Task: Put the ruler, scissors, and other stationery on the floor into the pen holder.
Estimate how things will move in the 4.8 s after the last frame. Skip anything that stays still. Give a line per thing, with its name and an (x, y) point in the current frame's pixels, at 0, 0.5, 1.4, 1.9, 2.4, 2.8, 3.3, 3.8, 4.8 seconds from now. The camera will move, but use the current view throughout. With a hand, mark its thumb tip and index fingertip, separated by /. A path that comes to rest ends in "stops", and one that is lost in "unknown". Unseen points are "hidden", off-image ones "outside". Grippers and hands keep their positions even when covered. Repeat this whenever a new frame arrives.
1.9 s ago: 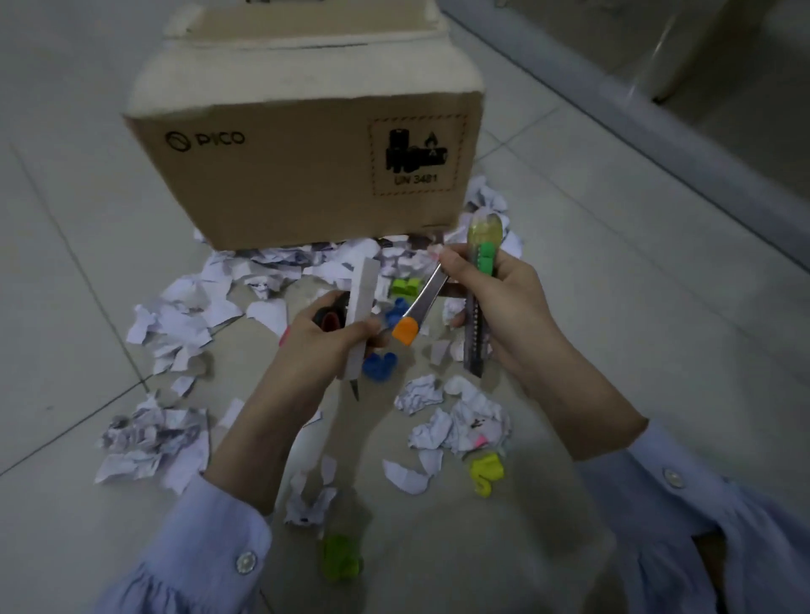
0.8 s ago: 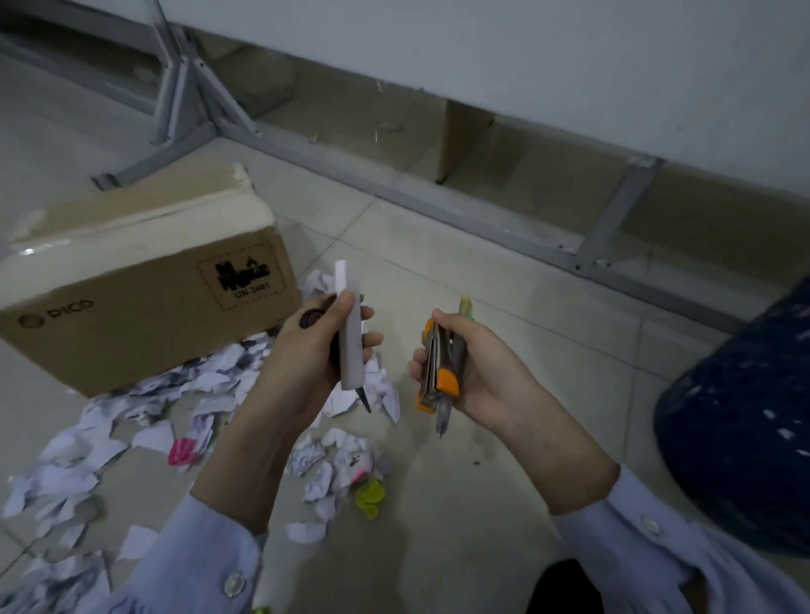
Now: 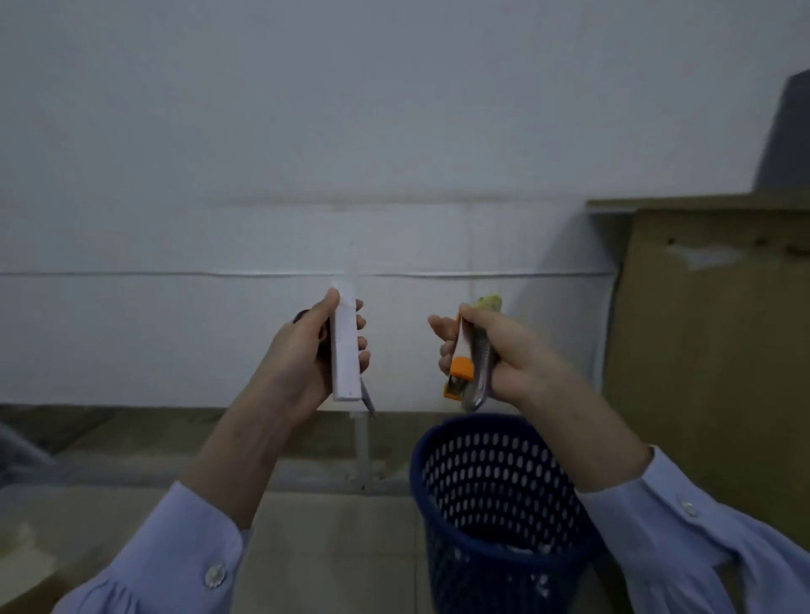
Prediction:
white ruler-like bar: (344, 341) (505, 181) outside outside outside outside (797, 12) (803, 32) (803, 32)
red and black scissors: (324, 339) (483, 195) outside outside outside (743, 13) (733, 40) (735, 48) outside
orange and silver stapler: (461, 357) (624, 229) outside outside outside outside outside outside outside
yellow-green utility knife: (481, 354) (667, 226) hidden outside outside outside outside outside outside
left hand: (338, 290)/(365, 306) (505, 114)/(516, 132) outside outside outside outside outside outside outside
right hand: (455, 307)/(438, 318) (631, 146)/(593, 187) outside unknown

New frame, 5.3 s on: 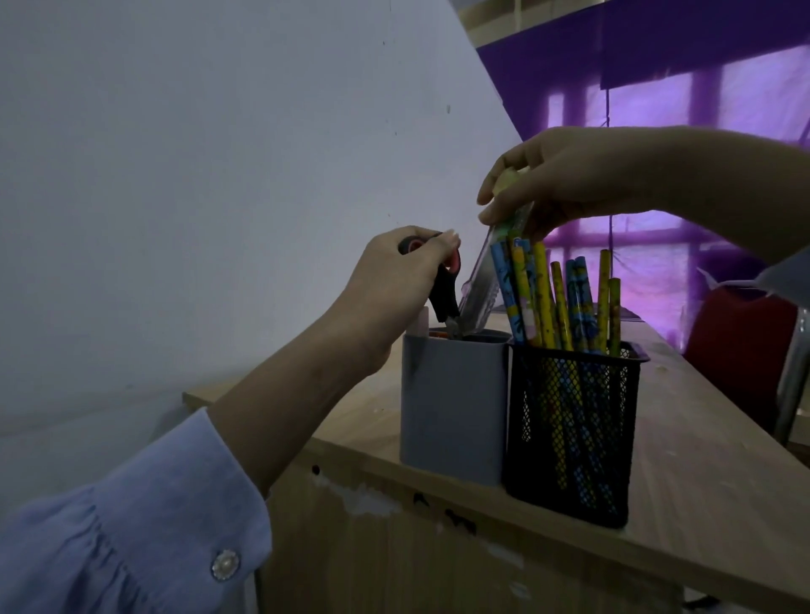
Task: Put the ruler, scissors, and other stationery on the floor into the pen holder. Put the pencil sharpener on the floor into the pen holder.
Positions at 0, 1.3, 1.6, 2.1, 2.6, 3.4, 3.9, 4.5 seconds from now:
red and black scissors: (442, 291) (471, 316) (471, 316) hidden hidden hidden hidden hidden
yellow-green utility knife: (492, 260) (503, 307) (503, 307) hidden hidden hidden hidden hidden
left hand: (453, 227)/(461, 248) (340, 218)/(330, 214) (157, 274)/(124, 231) outside unknown
right hand: (484, 219)/(480, 210) (380, 134)/(368, 136) (160, 215)/(163, 205) outside unknown

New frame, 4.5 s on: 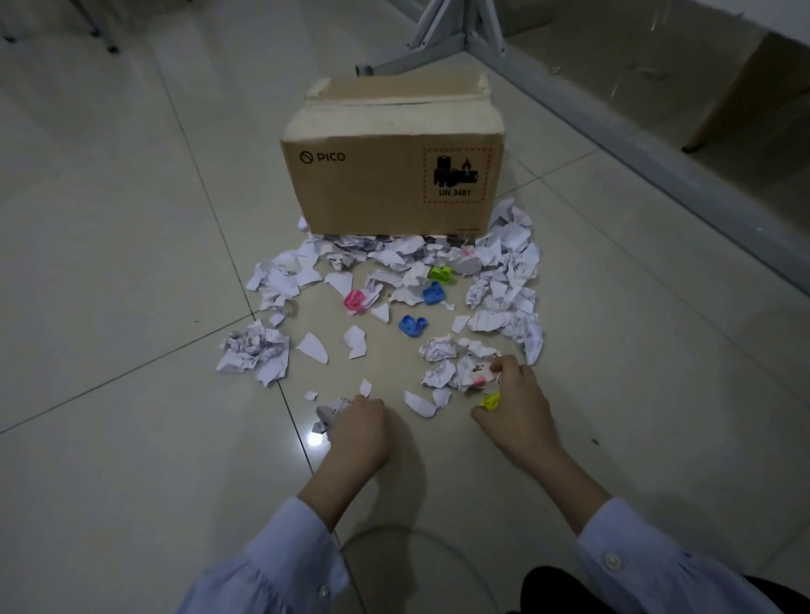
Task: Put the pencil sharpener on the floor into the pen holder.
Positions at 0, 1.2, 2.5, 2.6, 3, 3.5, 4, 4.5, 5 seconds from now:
green pencil sharpener: hidden hidden hidden hidden (424, 280) (548, 255) (778, 208) (642, 292) (637, 303)
yellow pencil sharpener: (490, 401) hidden hidden hidden (504, 303) (671, 288) outside outside outside
blue pencil sharpener: (413, 325) (409, 322) (462, 287) (466, 284) (502, 288) (657, 273) outside outside outside
blue pencil sharpener: (434, 294) (434, 294) (440, 293) (437, 296) (431, 289) (585, 239) (725, 231) (622, 300) (617, 313)
green pencil sharpener: (440, 273) (440, 273) (448, 278) (450, 279) (492, 268) (673, 256) outside outside outside
pink pencil sharpener: (356, 301) (354, 300) hidden hidden (429, 295) (580, 246) (795, 266) (795, 266) outside
left hand: (366, 427)/(373, 417) (368, 308)/(352, 299) (443, 293)/(433, 281) (441, 297)/(431, 284) (445, 292)/(433, 280) (594, 225)/(600, 230) (769, 213)/(743, 225) (664, 291)/(656, 288) (633, 296)/(652, 307)
right hand: (477, 406)/(490, 369) (398, 333)/(418, 318) (455, 280)/(462, 274) (454, 282)/(465, 279) (498, 274)/(496, 276) (658, 264)/(657, 244) outside (735, 326)/(778, 328) (744, 327)/(757, 336)

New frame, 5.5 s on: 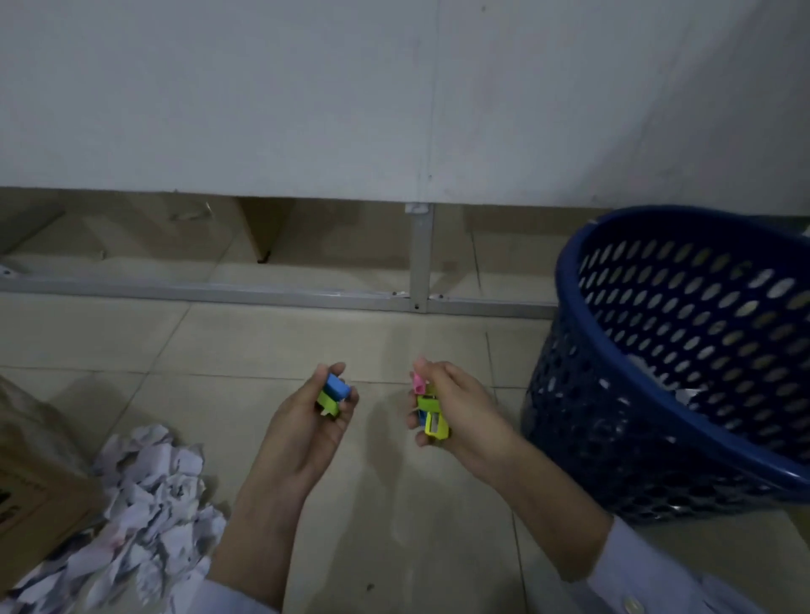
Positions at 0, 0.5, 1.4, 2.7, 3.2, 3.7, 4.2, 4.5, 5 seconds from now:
green pencil sharpener: (328, 404) (490, 121) hidden hidden hidden hidden hidden hidden hidden
blue pencil sharpener: (337, 387) (547, 22) hidden hidden hidden hidden hidden hidden hidden
left hand: (324, 365)/(345, 369) outside unknown

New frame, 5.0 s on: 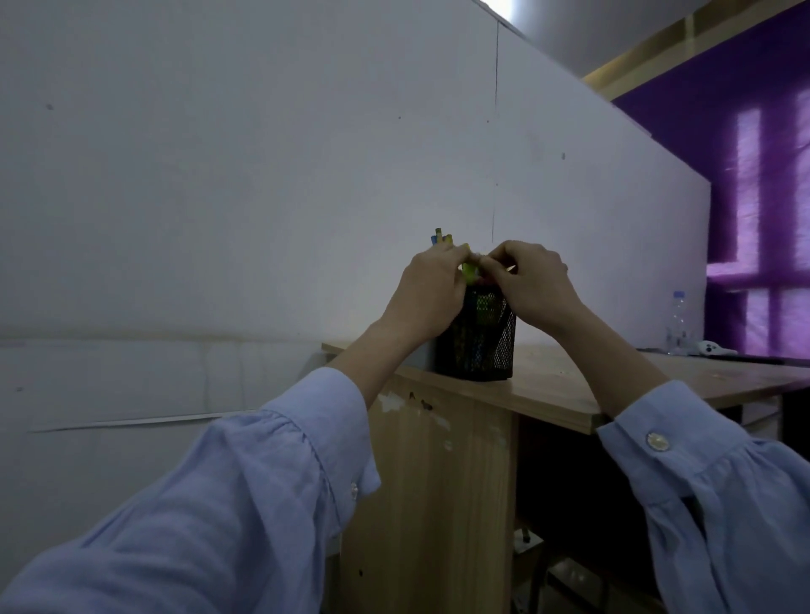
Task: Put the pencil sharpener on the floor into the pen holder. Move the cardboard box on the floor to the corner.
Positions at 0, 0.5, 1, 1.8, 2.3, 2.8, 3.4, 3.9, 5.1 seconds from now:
left hand: (455, 268)/(469, 257) (488, 284)/(466, 275) (495, 283)/(469, 278) (489, 295)/(470, 269) (485, 300)/(460, 293) (485, 304)/(464, 275) (321, 323)/(314, 299) outside unknown
right hand: (478, 255)/(482, 271) (485, 274)/(474, 273) (485, 259)/(481, 270) (476, 269)/(483, 265) (488, 277)/(496, 296) (493, 267)/(490, 282) (354, 301)/(350, 306) (64, 508)/(80, 477) unknown

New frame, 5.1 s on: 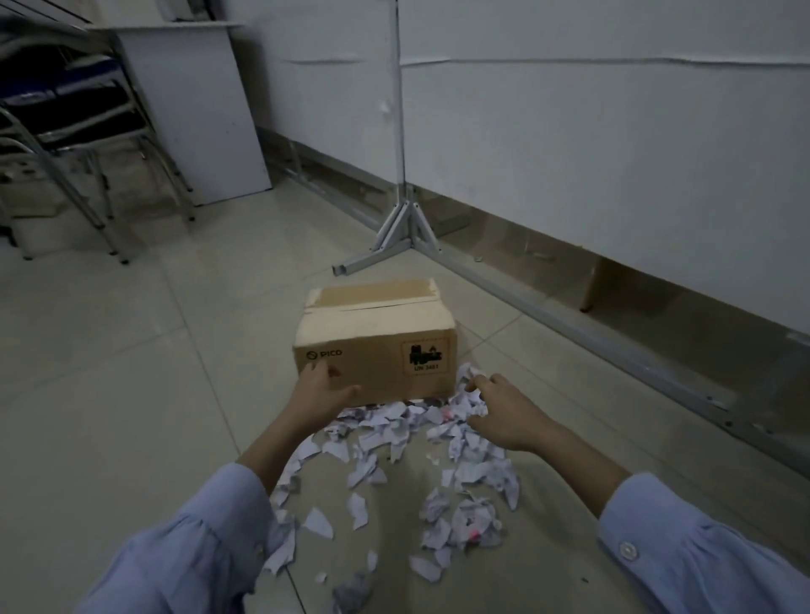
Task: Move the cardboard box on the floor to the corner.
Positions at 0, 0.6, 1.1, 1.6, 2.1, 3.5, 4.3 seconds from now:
PICO cardboard box: (376, 344) (376, 344) (376, 344) (369, 338) (376, 318) (355, 215) (265, 121)
left hand: (361, 388)/(339, 374) (287, 359)/(292, 388) (287, 345)/(305, 390) (295, 327)/(313, 366) (291, 303)/(314, 343) (237, 212)/(267, 262) (114, 83)/(168, 173)
right hand: (465, 415)/(467, 388) (454, 344)/(463, 363) (443, 317)/(442, 348) (436, 320)/(420, 340) (442, 304)/(433, 325) (456, 212)/(451, 219) (372, 120)/(368, 121)

